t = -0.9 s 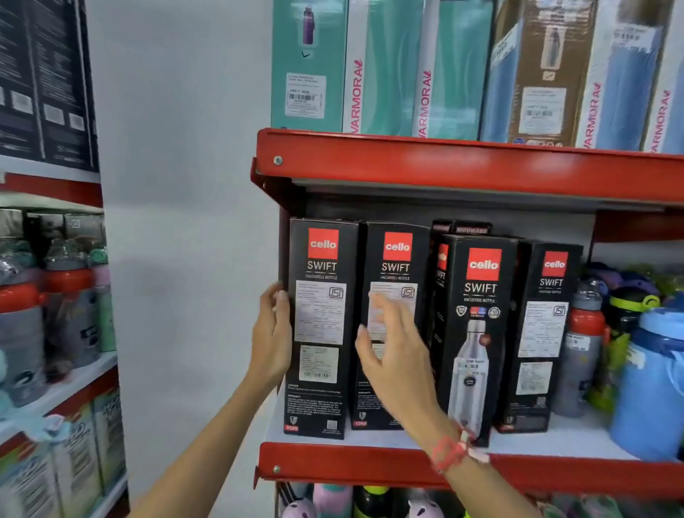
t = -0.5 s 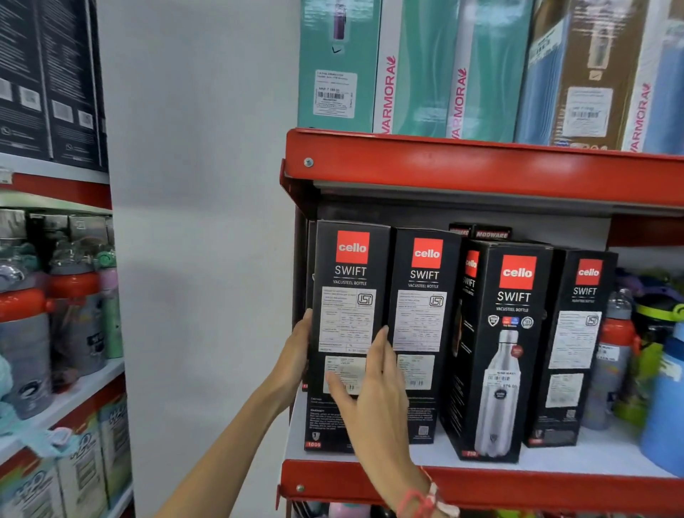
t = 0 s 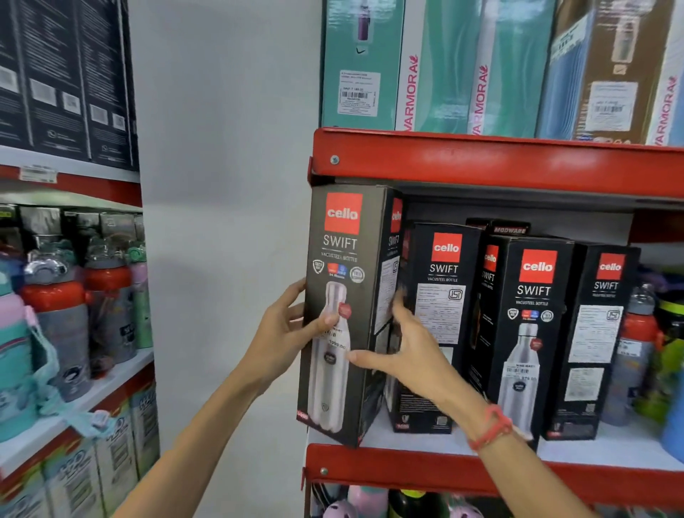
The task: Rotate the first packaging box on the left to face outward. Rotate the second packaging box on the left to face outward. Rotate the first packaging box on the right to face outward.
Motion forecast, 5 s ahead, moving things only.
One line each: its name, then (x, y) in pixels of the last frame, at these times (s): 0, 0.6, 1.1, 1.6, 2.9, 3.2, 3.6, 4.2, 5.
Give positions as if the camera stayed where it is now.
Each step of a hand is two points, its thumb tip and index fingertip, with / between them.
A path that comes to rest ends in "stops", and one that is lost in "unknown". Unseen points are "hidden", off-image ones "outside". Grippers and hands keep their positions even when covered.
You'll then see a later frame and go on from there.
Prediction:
black Cello Swift bottle box: (347, 315) (361, 329) stops
black Cello Swift bottle box: (437, 326) (437, 326) (440, 326) (481, 331) (447, 333) stops
black Cello Swift bottle box: (591, 341) (591, 341) (591, 341) (591, 341) (591, 341) (591, 341) (610, 350) (624, 336) (600, 347)
left hand: (334, 320)/(322, 281) (355, 341)/(327, 290) (382, 327)/(363, 281) (463, 334)/(442, 290) (439, 346)/(411, 295) (515, 327)/(511, 293) (571, 341)/(568, 316) (648, 376)/(580, 311) (558, 371)/(562, 341)
right hand: (344, 356)/(384, 288) (372, 355)/(389, 311) (404, 319)/(481, 285) (482, 323)/(537, 261) (501, 312)/(497, 286) (577, 322)/(616, 293) (597, 348)/(653, 301) (676, 346)/(672, 269) (632, 333)/(629, 315)

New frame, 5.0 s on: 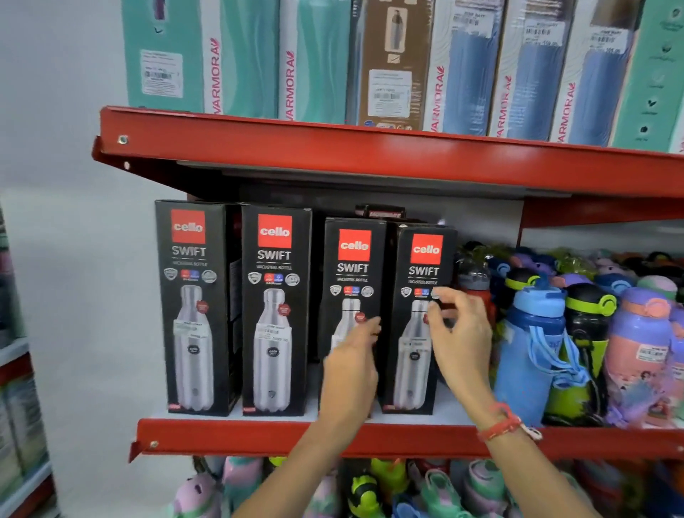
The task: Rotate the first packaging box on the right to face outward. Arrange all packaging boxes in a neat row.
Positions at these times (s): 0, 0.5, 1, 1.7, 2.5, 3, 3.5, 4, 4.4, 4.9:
left hand: (366, 341)/(375, 314) (168, 362)/(159, 330) (127, 390)/(136, 352) (264, 376)/(241, 337) (257, 377)/(232, 360) (244, 391)/(231, 366) (347, 380)/(319, 352) (332, 390)/(321, 363) (436, 373)/(395, 337) (426, 375)/(401, 343)
right hand: (433, 305)/(435, 289) (199, 392)/(234, 345) (186, 396)/(220, 341) (270, 375)/(307, 331) (286, 383)/(308, 337) (294, 391)/(310, 349) (350, 381)/(373, 336) (364, 406)/(375, 353) (434, 363)/(448, 329) (445, 375)/(463, 331)

